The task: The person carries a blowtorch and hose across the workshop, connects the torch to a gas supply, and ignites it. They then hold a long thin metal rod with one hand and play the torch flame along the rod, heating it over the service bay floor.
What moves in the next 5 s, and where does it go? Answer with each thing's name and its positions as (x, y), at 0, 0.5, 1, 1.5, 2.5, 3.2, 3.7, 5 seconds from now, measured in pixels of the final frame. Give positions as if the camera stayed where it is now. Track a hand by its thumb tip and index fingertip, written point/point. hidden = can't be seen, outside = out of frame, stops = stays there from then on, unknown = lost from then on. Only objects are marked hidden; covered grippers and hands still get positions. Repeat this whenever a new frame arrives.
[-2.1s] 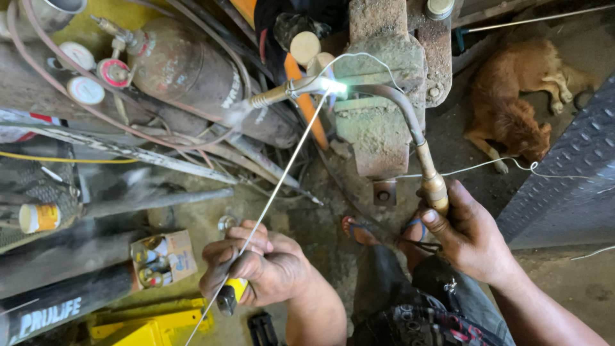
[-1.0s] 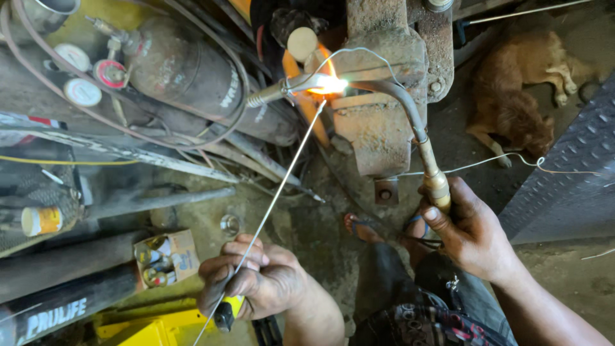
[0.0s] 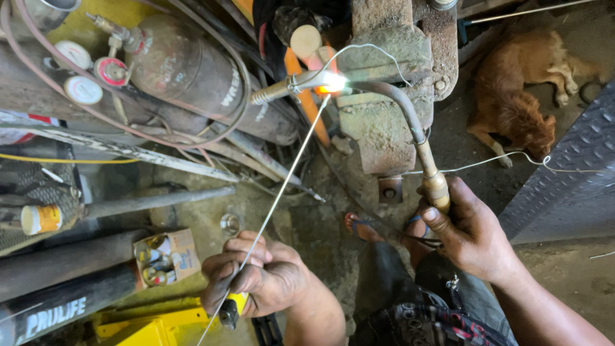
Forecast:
brass gas torch with curved neck: (427, 158) (423, 161) (427, 163) (426, 163) (424, 165) stops
yellow and black hand tool: (233, 307) (238, 295) (245, 292) (237, 307) (235, 306) (240, 298) (227, 307) (240, 294)
left hand: (245, 283)/(228, 277) (252, 273)/(238, 262) (256, 268)/(238, 261) (242, 284)/(234, 273) (242, 279)/(230, 271) (249, 273)/(233, 265) (231, 289)/(222, 273) (250, 270)/(239, 263)
right hand: (424, 212)/(422, 193) (423, 213)/(421, 194) (426, 216)/(423, 196) (424, 215)/(423, 199) (423, 216)/(420, 199) (419, 219)/(418, 205) stops

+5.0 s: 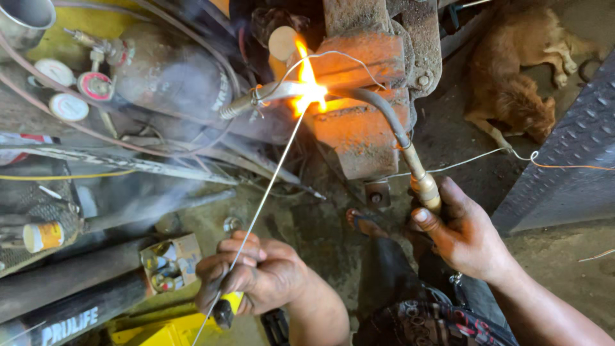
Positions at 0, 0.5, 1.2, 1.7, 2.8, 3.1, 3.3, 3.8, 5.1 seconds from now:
yellow and black hand tool: (227, 308) (223, 319) (234, 298) (220, 315) (220, 315) (222, 310) (227, 302) (216, 321) (223, 312)
left hand: (234, 283)/(226, 275) (223, 300)/(220, 286) (239, 275)/(230, 263) (221, 298)/(215, 282) (220, 296)/(216, 280) (225, 292)/(218, 277) (232, 278)/(223, 267) (217, 302)/(215, 286) (223, 292)/(221, 276)

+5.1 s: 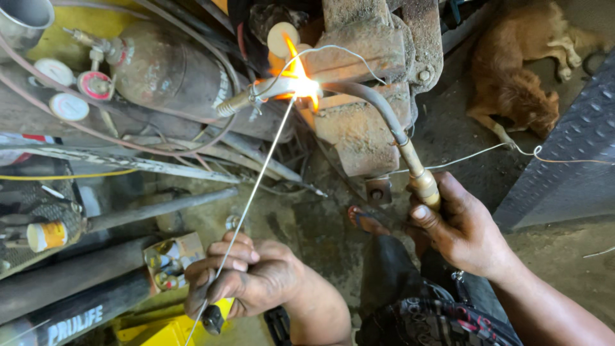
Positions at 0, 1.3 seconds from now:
yellow and black hand tool: (217, 313) (225, 302)
left hand: (217, 294)/(215, 277) (233, 277)/(221, 268)

